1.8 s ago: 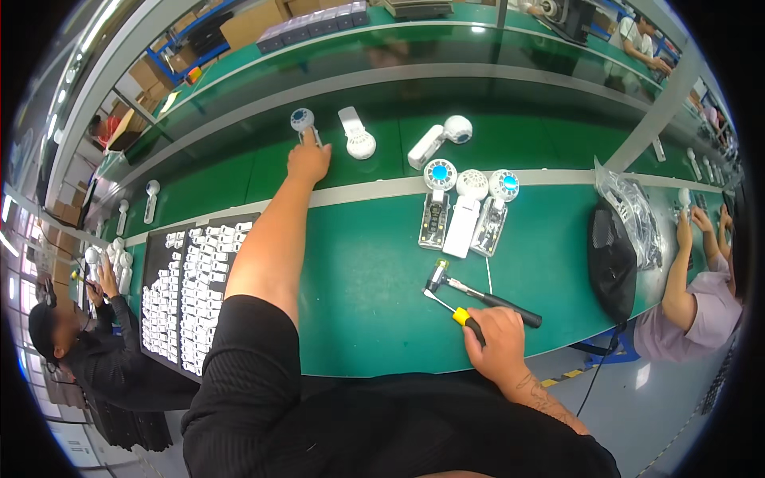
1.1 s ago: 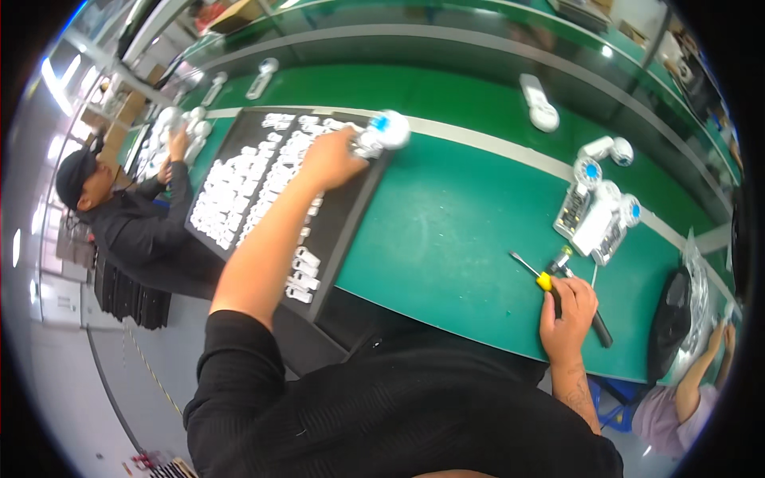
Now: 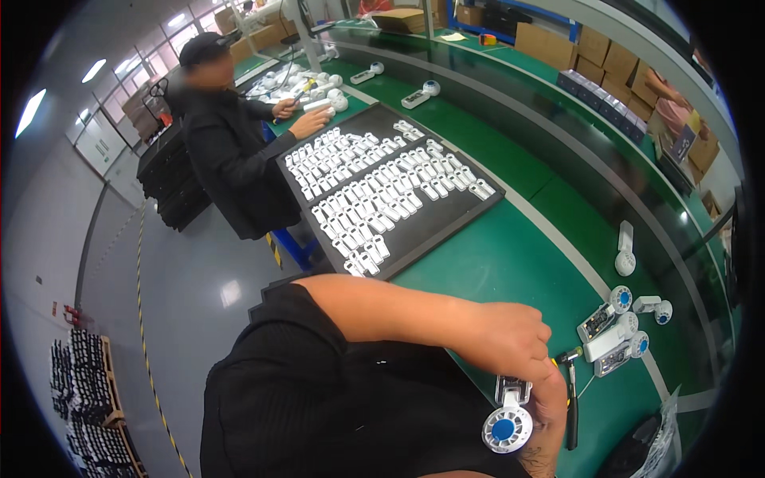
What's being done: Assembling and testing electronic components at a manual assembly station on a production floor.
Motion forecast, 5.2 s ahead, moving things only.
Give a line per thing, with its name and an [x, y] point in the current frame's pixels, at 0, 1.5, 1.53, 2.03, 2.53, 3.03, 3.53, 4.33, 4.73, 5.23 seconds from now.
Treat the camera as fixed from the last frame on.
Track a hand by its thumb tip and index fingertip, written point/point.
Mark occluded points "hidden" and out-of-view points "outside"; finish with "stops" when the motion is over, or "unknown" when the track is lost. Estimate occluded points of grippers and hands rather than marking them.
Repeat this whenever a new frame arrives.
white handheld fan with blue hub: [509, 413] [517, 285] [518, 289] [520, 292] [506, 284] [495, 287] [469, 291] [474, 264] [483, 257] [486, 270]
yellow and black screwdriver: [553, 362] [553, 362] [553, 362] [553, 362] [553, 362] [516, 210] [368, 152] hidden hidden hidden
small mallet with black handle: [571, 394] [571, 394] [571, 394] [571, 394] [571, 394] hidden hidden [573, 381] [559, 387] [565, 378]
small white cover plate: hidden [547, 368] [546, 369] [510, 331] [494, 312] [484, 314] [470, 312] [472, 284] [481, 281] [481, 295]
left hand: [517, 375]/[518, 365] [506, 290]/[523, 291] [506, 296]/[523, 295] [503, 350]/[517, 286] [494, 327]/[505, 292] [481, 327]/[488, 287] [473, 324]/[475, 283] [471, 302]/[478, 274] [477, 302]/[483, 265] [481, 313]/[487, 277]
right hand: [530, 365]/[518, 347] [556, 368]/[565, 350] [554, 368]/[564, 349] [513, 337]/[528, 320] [523, 356]/[550, 333] [517, 236]/[526, 225] [381, 177]/[387, 168] [561, 390]/[576, 383] [555, 387]/[565, 386] [559, 376]/[567, 374]

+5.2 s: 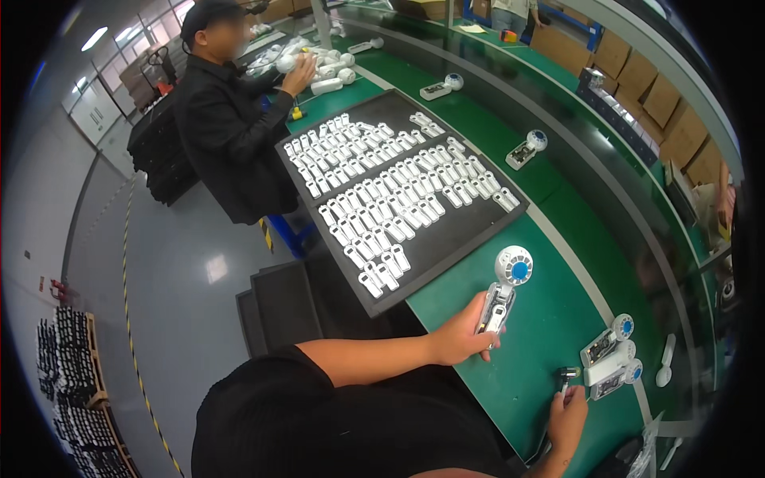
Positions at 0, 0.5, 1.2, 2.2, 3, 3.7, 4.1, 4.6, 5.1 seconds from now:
white handheld fan with blue hub: [503, 293] [485, 280] [473, 275] [491, 290] [504, 306] [512, 325] stops
small white cover plate: [496, 318] [474, 307] [461, 301] [481, 314] [492, 331] [500, 346] [503, 348] [500, 347] [493, 335]
white handheld fan with blue hub: [526, 148] [526, 148] [526, 148] [526, 148] [526, 148] [576, 188] [543, 150] [540, 144] [599, 218]
white handheld fan with blue hub: [441, 86] [441, 86] [441, 86] [441, 86] [441, 86] [441, 86] [441, 86] [515, 137] [576, 208]
left hand: [495, 337]/[502, 299] [474, 330]/[483, 297] [468, 326]/[475, 288] [483, 332]/[492, 293] [489, 348]/[500, 308] [494, 363]/[506, 317] [495, 367]/[505, 326] [496, 364]/[504, 317] [489, 357]/[498, 321]
right hand: [556, 397]/[564, 396] [603, 463]/[592, 427] [553, 437]/[537, 402] [581, 450]/[578, 437] [596, 258]/[593, 271] [557, 198]/[564, 195] [510, 144]/[526, 150] [508, 154]/[527, 156] [573, 239]/[584, 237]

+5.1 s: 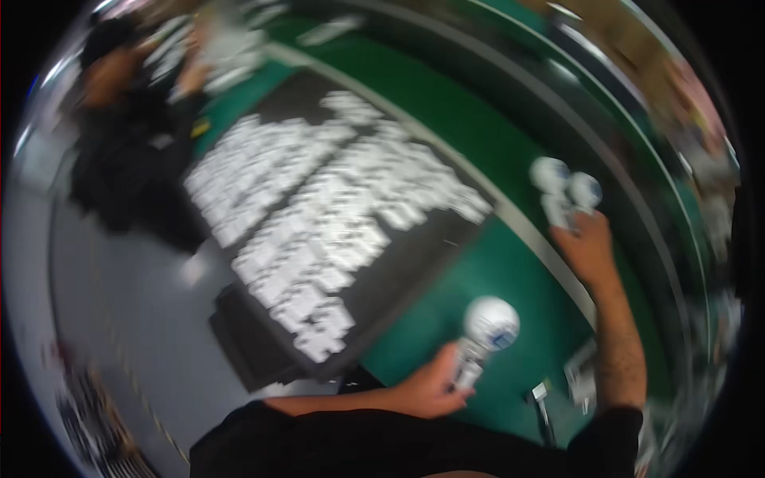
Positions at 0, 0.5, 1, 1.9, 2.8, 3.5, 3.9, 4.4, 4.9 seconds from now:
white handheld fan with blue hub: [480, 344] [459, 337] [468, 329] [504, 363] [490, 376] [516, 401] [509, 405] [469, 358] [461, 351]
small mallet with black handle: [543, 413] [538, 410] [534, 406] [544, 453] [530, 417] [553, 416] [564, 394] [541, 380] [535, 383]
small white cover plate: [463, 370] [451, 363] [461, 352] [489, 387] [478, 390] [485, 410] [488, 420] [459, 380] [458, 373]
white handheld fan with blue hub: [583, 201] [585, 322] [574, 339] stops
white handheld fan with blue hub: [553, 194] [569, 318] [549, 330] stops
left hand: [461, 390]/[468, 346] [453, 379]/[462, 341] [461, 372]/[469, 332] [485, 407]/[503, 361] [476, 407]/[496, 364] [497, 410]/[498, 399] [487, 432]/[497, 411] [474, 368]/[481, 353] [464, 388]/[475, 342]
right hand: [551, 230]/[563, 220] [543, 341]/[562, 333] [530, 409]/[539, 400] [513, 447]/[529, 435] [527, 421]/[538, 400] [528, 423]/[558, 391] [562, 394]/[565, 374] [535, 387]/[543, 368] [533, 390]/[540, 369]

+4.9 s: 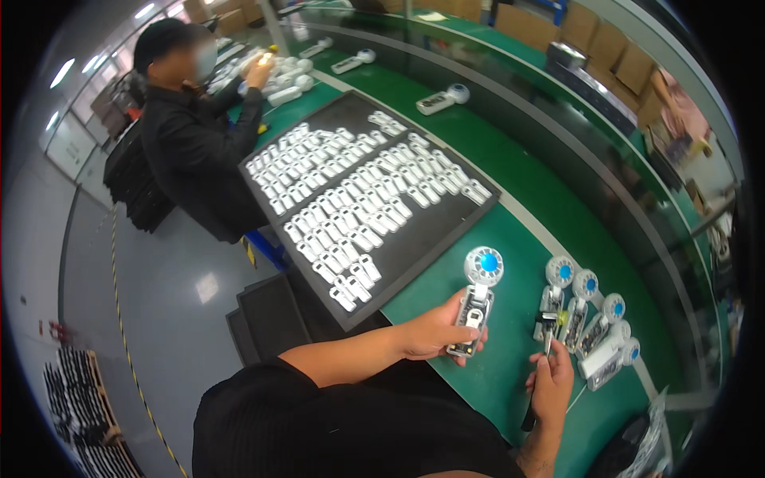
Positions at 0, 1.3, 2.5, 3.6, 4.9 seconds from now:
white handheld fan with blue hub: [475, 302] [508, 303] [493, 286] [493, 302] [493, 304]
small mallet with black handle: [544, 356] [516, 341] [518, 351] [531, 371] [529, 373]
small white cover plate: [472, 324] [484, 325] [475, 301] [482, 313] [471, 312]
left hand: [478, 333]/[487, 300] [488, 348]/[497, 303] [468, 279]/[487, 270] [487, 316]/[499, 299] [477, 312]/[491, 301]
right hand: [543, 358]/[548, 341] [506, 363]/[518, 333] [519, 362]/[522, 338] [529, 376]/[533, 361] [527, 376]/[531, 361]

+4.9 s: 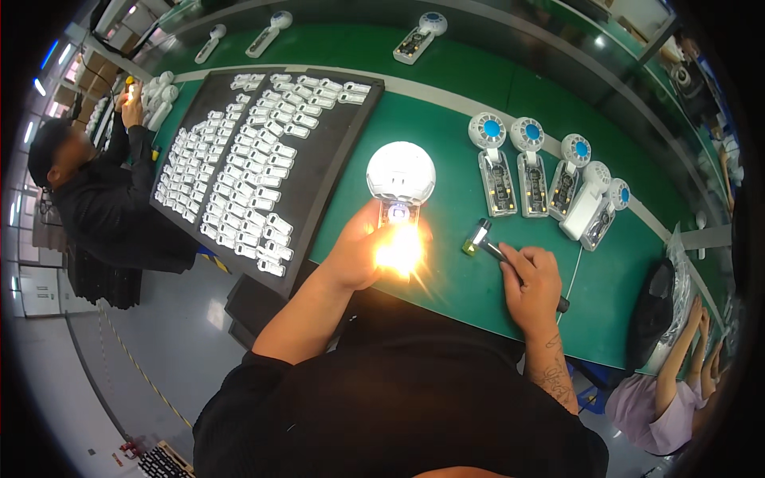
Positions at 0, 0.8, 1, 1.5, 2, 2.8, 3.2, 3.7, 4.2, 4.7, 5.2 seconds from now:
white handheld fan with blue hub: [399, 209] [386, 207] [382, 206] [405, 196] [404, 201] [452, 45] [504, 43] stops
small white cover plate: [398, 225] [383, 229] [379, 229] [398, 214] [390, 221] hidden hidden hidden hidden hidden hidden
white handheld fan with blue hub: [420, 37] [420, 37] [420, 37] [420, 37] [420, 37] [420, 37] [531, 65] [428, 9] [379, 33] [453, 139] [460, 147]
white handheld fan with blue hub: [269, 33] [269, 33] [269, 33] [269, 33] [269, 33] [269, 33] [269, 33] [356, 9] [399, 4] [444, 92] [438, 113]
left hand: [402, 222]/[419, 201] [387, 200]/[409, 204] [383, 196]/[404, 205] [409, 235]/[409, 190] [388, 200]/[409, 197] [408, 65]/[402, 51] [524, 96]/[513, 69] [411, 26]/[396, 26] [377, 32]/[364, 42] [439, 149]/[425, 115] [294, 54]/[279, 45]

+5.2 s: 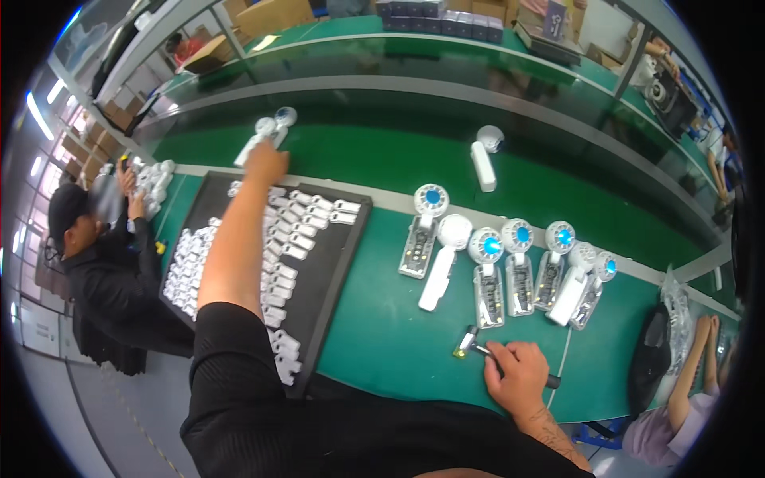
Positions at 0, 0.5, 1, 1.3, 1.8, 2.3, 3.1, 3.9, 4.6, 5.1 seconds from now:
small mallet with black handle: [502, 360] [505, 355] [497, 352] [507, 351] [510, 352] [499, 335] [510, 327] [509, 331] [510, 368] [506, 379]
white handheld fan with blue hub: [280, 128] [305, 122] [256, 192] [321, 251] [308, 248] [273, 274] [292, 261] [303, 266] [499, 394] [505, 381]
left hand: [286, 156]/[271, 145] [291, 135]/[285, 139] [271, 195]/[267, 190] [304, 250]/[283, 242] [322, 236]/[304, 226] [308, 249]/[291, 236] [318, 247]/[305, 234] [319, 249]/[310, 234] [469, 356]/[468, 343] [487, 373]/[483, 352]
right hand: [493, 359]/[494, 347] [494, 358]/[495, 343] [491, 352]/[494, 338] [496, 351]/[498, 337] [499, 352]/[501, 335] [503, 340]/[504, 326] [512, 330]/[513, 326] [512, 333]/[513, 330] [510, 330]/[508, 317] [514, 331]/[507, 318]

